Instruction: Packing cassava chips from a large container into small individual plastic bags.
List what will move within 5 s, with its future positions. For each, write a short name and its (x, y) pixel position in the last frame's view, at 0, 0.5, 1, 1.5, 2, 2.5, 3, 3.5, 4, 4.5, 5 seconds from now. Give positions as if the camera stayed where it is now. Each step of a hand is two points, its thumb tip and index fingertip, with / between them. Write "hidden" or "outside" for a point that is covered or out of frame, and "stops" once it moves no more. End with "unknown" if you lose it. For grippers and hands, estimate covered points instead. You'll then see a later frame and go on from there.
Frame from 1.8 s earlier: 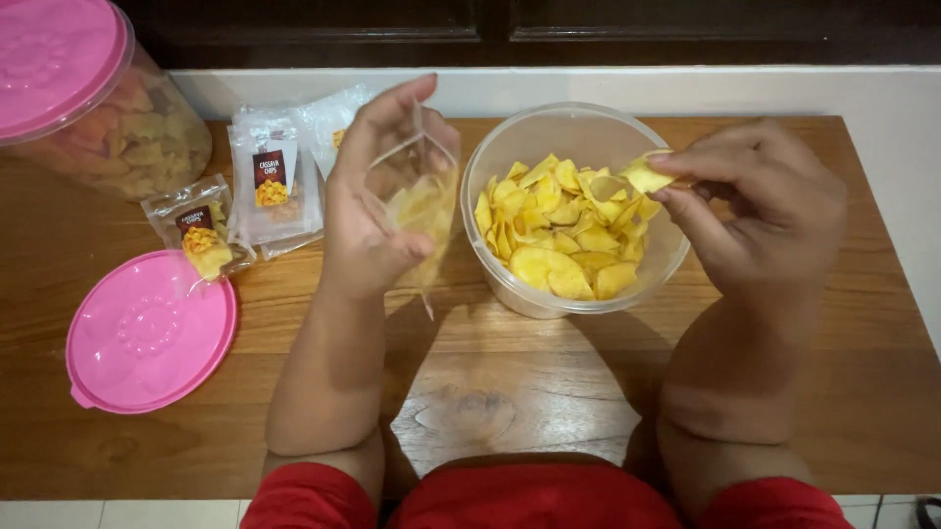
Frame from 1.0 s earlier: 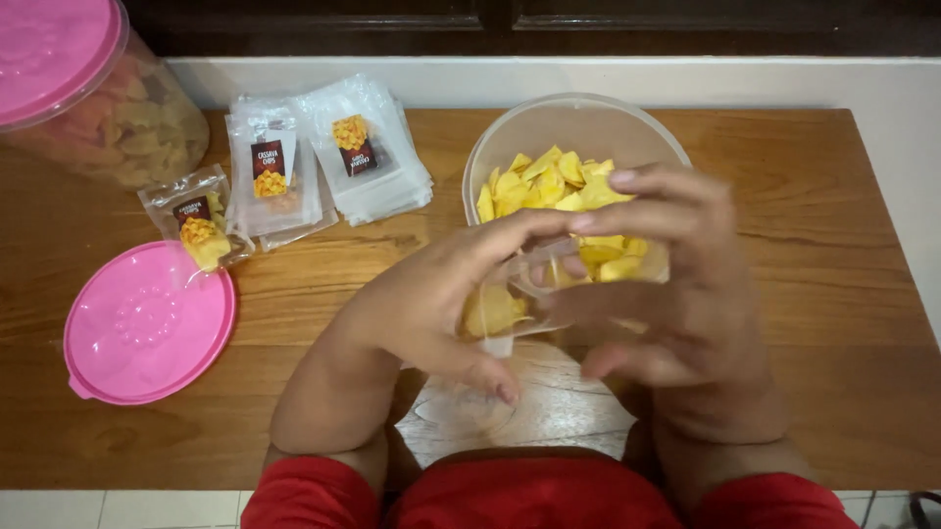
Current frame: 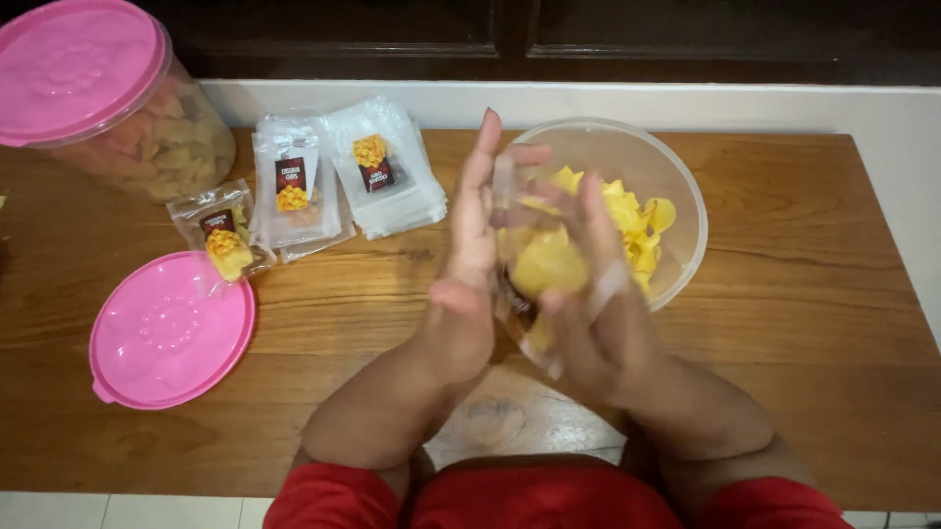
clear zip bag with cassava chips label: (547, 267) (584, 256) (618, 236) (629, 257) (640, 259) (569, 277) (563, 279) (560, 291) (560, 293) (552, 281) (580, 228)
left hand: (431, 292)/(490, 125) (592, 373)/(583, 143) (567, 380)/(573, 161) (596, 448)/(620, 182) (592, 452)/(600, 195) (544, 243)/(563, 203) (531, 242)/(572, 226) (582, 254)/(583, 250) (567, 250)/(564, 251) (531, 230)/(554, 229) (515, 207)/(503, 208)
right hand: (553, 291)/(598, 172) (623, 249)/(665, 138) (704, 211)/(756, 103) (651, 252)/(635, 119) (690, 271)/(762, 148) (630, 253)/(619, 222) (614, 242)/(621, 242) (581, 257)/(598, 253) (573, 274)/(586, 257) (622, 233)/(581, 250) (572, 253)/(577, 207)

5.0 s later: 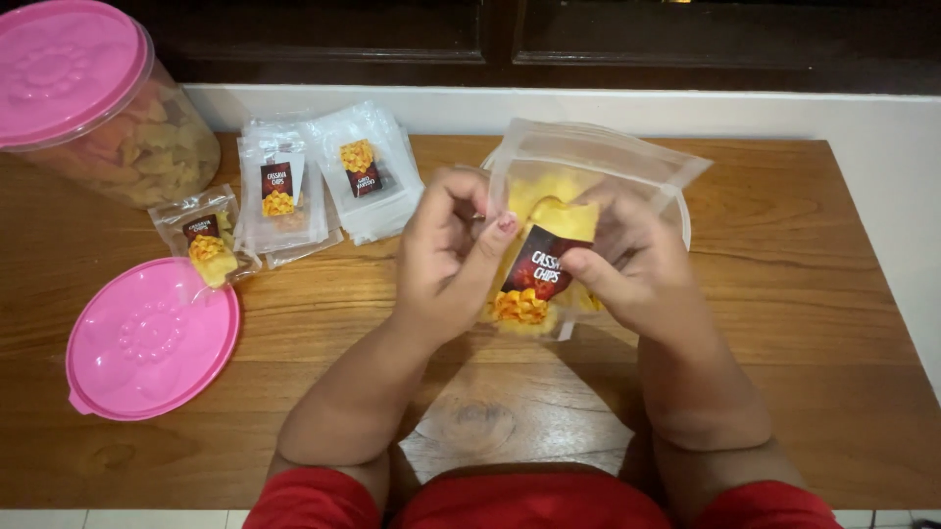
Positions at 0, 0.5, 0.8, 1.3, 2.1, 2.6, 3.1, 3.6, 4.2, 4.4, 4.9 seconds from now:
clear zip bag with cassava chips label: (566, 231) (615, 205) (557, 169) (566, 166) (565, 176) (582, 180) (532, 152) (573, 153) (581, 173) (577, 181) (568, 187)
left hand: (502, 209)/(490, 211) (552, 249)/(552, 271) (487, 209)/(495, 247) (501, 195)/(508, 234) (499, 219)/(503, 245) (501, 207)/(505, 233) (563, 269)/(567, 227) (491, 207)/(515, 210) (499, 187)/(522, 193) (509, 197)/(517, 138) (540, 250)/(548, 161)
right hand: (558, 255)/(563, 210) (681, 185)/(687, 200) (598, 205)/(581, 234) (601, 217)/(607, 231) (581, 215)/(595, 238) (581, 264)/(596, 271) (555, 262)/(543, 243) (599, 210)/(613, 202) (596, 248)/(594, 247) (569, 272)/(568, 265) (548, 244)/(586, 187)

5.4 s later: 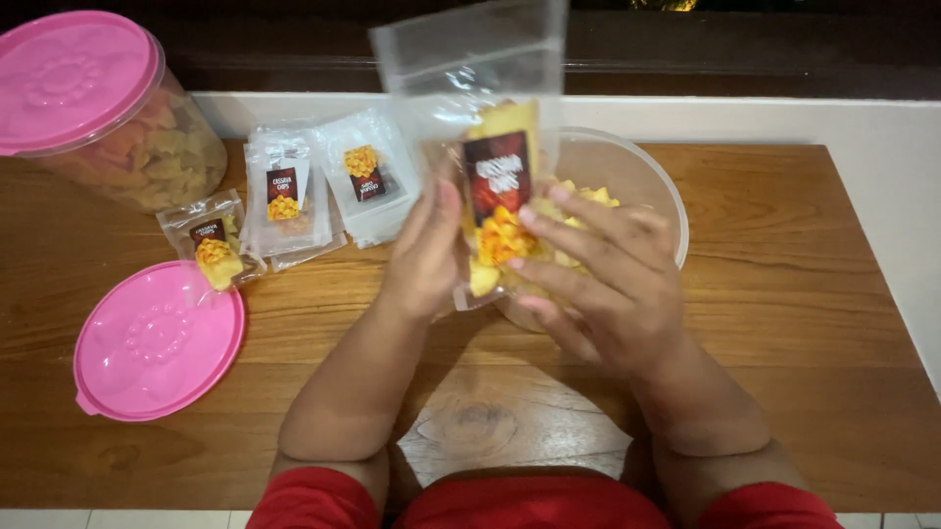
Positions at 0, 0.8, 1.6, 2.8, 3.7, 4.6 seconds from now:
clear zip bag with cassava chips label: (485, 154) (480, 162) hidden (213, 237) stops
clear zip bag with cassava chips label: (366, 175) (366, 175) (366, 175) (367, 115) (371, 161) (479, 157)
left hand: (448, 186)/(490, 134) (455, 189)/(481, 158) (206, 188)/(181, 185) (353, 144)/(356, 131) (404, 176)/(412, 179) (423, 172)/(405, 175)
right hand: (521, 293)/(511, 262) (627, 232)/(637, 189) (644, 204)/(655, 162) (648, 220)/(647, 186) (633, 226)/(635, 194) (529, 290)/(540, 200)

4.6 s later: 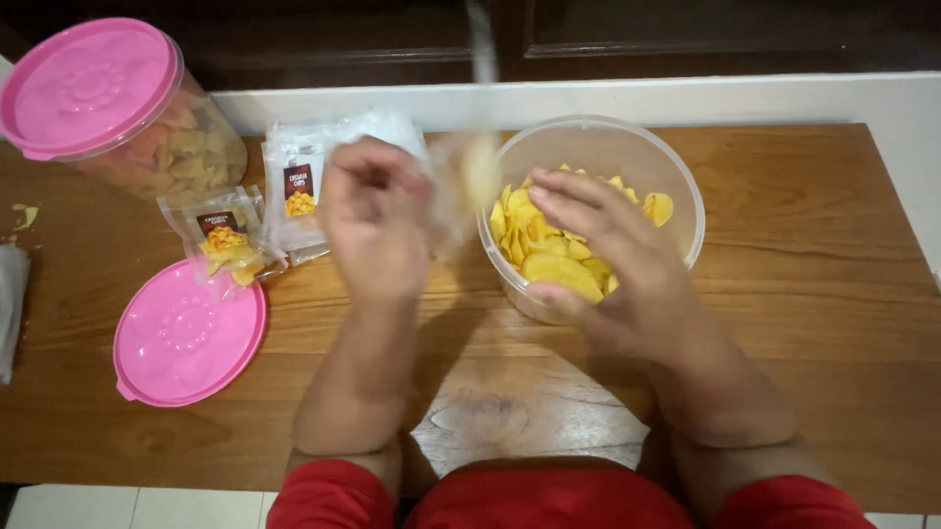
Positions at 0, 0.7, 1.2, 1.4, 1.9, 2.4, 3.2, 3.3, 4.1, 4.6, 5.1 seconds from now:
clear zip bag with cassava chips label: (470, 154) (503, 161) (513, 163) (537, 139) (556, 140) (503, 155) (518, 231) (522, 233) (489, 244) (496, 217) (481, 208)
large yellow cassava chip: hidden hidden hidden hidden hidden hidden hidden hidden hidden (611, 190) (514, 211)
left hand: (416, 170)/(400, 173) (529, 251)/(506, 206) (559, 260)/(516, 198) (561, 235)/(525, 224) (534, 249)/(512, 267) (571, 272)/(557, 264) (551, 254)/(535, 183) (546, 290)/(530, 180) (554, 344)/(526, 171) (567, 303)/(529, 157) (561, 298)/(510, 144)
right hand: (526, 287)/(535, 196) (532, 279)/(524, 213) (534, 261)/(550, 241) (549, 225)/(549, 236) (602, 196)/(606, 216) (548, 222)/(546, 204) (597, 258)/(608, 215) (618, 223)/(622, 207) (623, 236)/(599, 200) (628, 211)/(622, 223) (618, 232)/(622, 208)

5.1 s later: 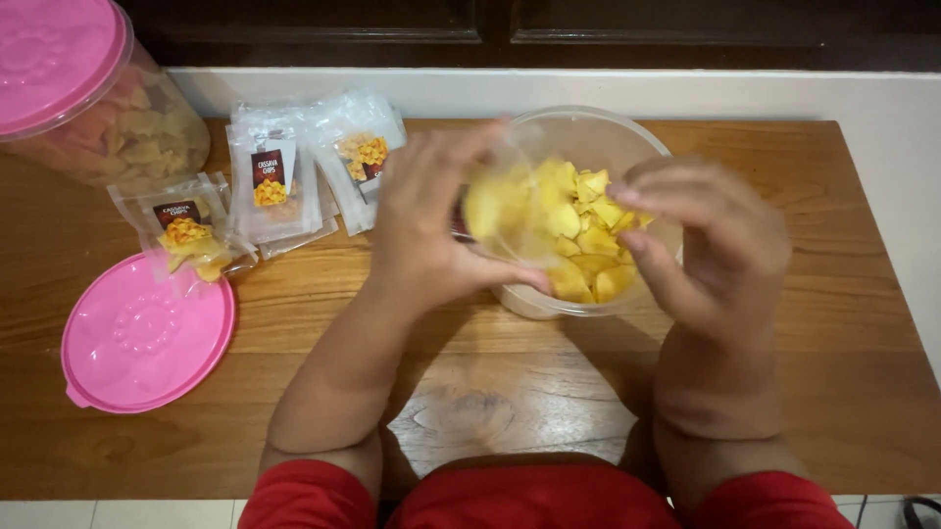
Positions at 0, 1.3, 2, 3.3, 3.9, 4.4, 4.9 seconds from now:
clear zip bag with cassava chips label: (482, 203) (504, 210) (502, 225) (521, 218) (386, 174) (397, 186) (463, 180)
bunch of yellow cassava chips: hidden (608, 204) (600, 196) (572, 193) (388, 184) (404, 200) (448, 184)
left hand: (554, 295)/(505, 130) (567, 290)/(528, 133) (564, 291)/(540, 146) (586, 301)/(554, 146) (445, 248)/(381, 92) (435, 277)/(395, 98) (525, 268)/(461, 102)
right hand: (619, 227)/(623, 202) (624, 195)/(625, 176) (612, 171)/(662, 168) (594, 225)/(565, 215) (587, 281)/(548, 215) (576, 267)/(549, 225) (543, 268)/(532, 201)

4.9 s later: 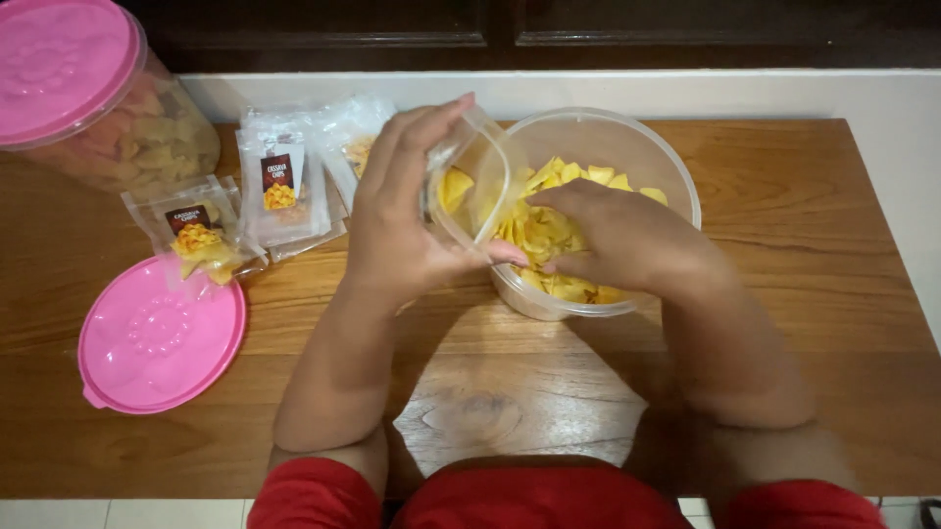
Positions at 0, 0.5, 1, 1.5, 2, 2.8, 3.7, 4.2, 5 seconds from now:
clear zip bag with cassava chips label: (468, 184) (479, 203) (480, 207) (499, 218) (508, 213) (453, 200) (402, 168) (439, 182) (484, 196)
bunch of yellow cassava chips: hidden hidden (567, 217) (608, 170) (566, 180) (458, 167) (397, 182) (426, 195) hidden
bunch of yellow cassava chips: hidden hidden hidden hidden hidden hidden hidden (509, 225) (597, 178)
left hand: (530, 270)/(465, 107) (544, 281)/(487, 125) (543, 275)/(492, 125) (556, 294)/(515, 149) (588, 279)/(517, 147) (451, 253)/(477, 123) (472, 259)/(387, 98) (511, 273)/(429, 110) (543, 269)/(487, 138)
right hand: (548, 269)/(536, 203) (539, 247)/(520, 234) (551, 228)/(544, 219) (617, 178)/(618, 160) (561, 194)/(584, 153) (613, 161)/(637, 136) (556, 266)/(527, 221) (504, 257)/(505, 224) (594, 194)/(608, 189)

